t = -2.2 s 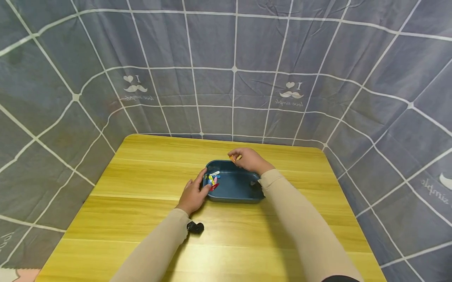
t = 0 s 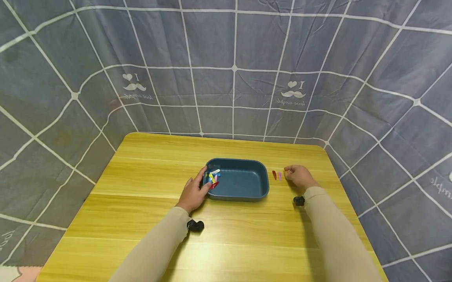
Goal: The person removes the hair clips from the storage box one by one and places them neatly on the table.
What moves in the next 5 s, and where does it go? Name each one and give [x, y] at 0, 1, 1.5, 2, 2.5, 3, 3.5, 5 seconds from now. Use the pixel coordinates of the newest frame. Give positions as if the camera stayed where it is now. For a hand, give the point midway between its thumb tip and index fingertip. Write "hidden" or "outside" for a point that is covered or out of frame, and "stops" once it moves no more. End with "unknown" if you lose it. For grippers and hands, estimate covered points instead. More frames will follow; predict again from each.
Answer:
right hand: [284, 174] [282, 177] [282, 177] [282, 177] [282, 178] [282, 177] [277, 161] [210, 172]

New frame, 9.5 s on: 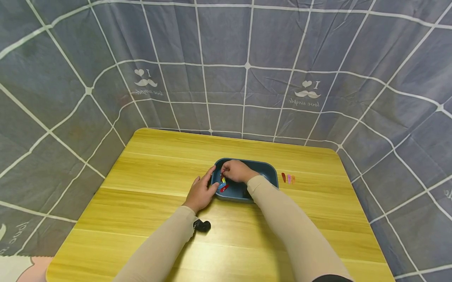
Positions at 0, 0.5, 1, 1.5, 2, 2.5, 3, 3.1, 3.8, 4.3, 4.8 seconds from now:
dark red hair clip: [225, 175] [227, 173] [233, 165] [241, 159] [251, 159] [257, 159] [258, 161] [258, 161] [263, 161] [267, 162] [279, 164]
right hand: [221, 175] [225, 172] [228, 167] [235, 161] [243, 160] [249, 162] [251, 163] [251, 163] [257, 163] [263, 161] [274, 158]

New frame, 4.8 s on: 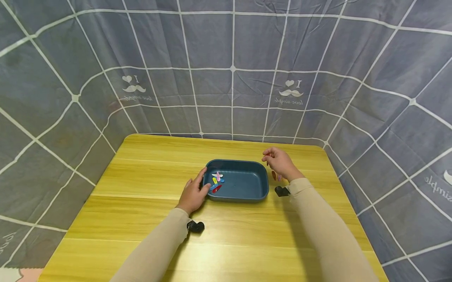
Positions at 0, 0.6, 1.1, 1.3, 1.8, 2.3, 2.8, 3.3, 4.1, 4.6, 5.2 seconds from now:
dark red hair clip: [267, 162] [273, 163] [277, 160] [278, 159] [284, 162] [288, 168] [294, 169] [290, 171] stops
right hand: [263, 156] [272, 160] [276, 159] [277, 158] [283, 156] [287, 163] [291, 166] [288, 173] stops

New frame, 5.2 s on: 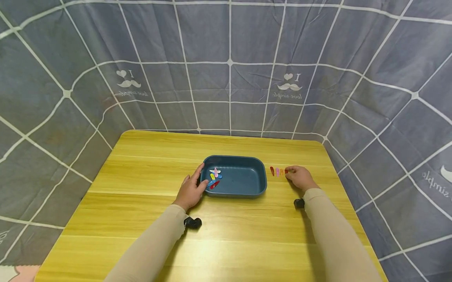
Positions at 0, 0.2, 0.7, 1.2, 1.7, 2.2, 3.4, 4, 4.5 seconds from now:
right hand: [284, 173] [284, 173] [285, 173] [284, 173] [286, 170] [267, 156] [222, 162] [214, 165] [210, 172]

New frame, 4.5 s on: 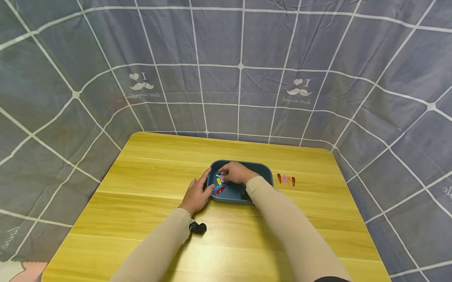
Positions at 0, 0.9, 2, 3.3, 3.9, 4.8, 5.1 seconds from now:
pale pink hair clip: [222, 176] [218, 175] [218, 175] [242, 160] [273, 153] [301, 170] [300, 173]
right hand: [217, 176] [214, 176] [215, 180] [238, 159] [269, 153] [299, 170] [298, 173]

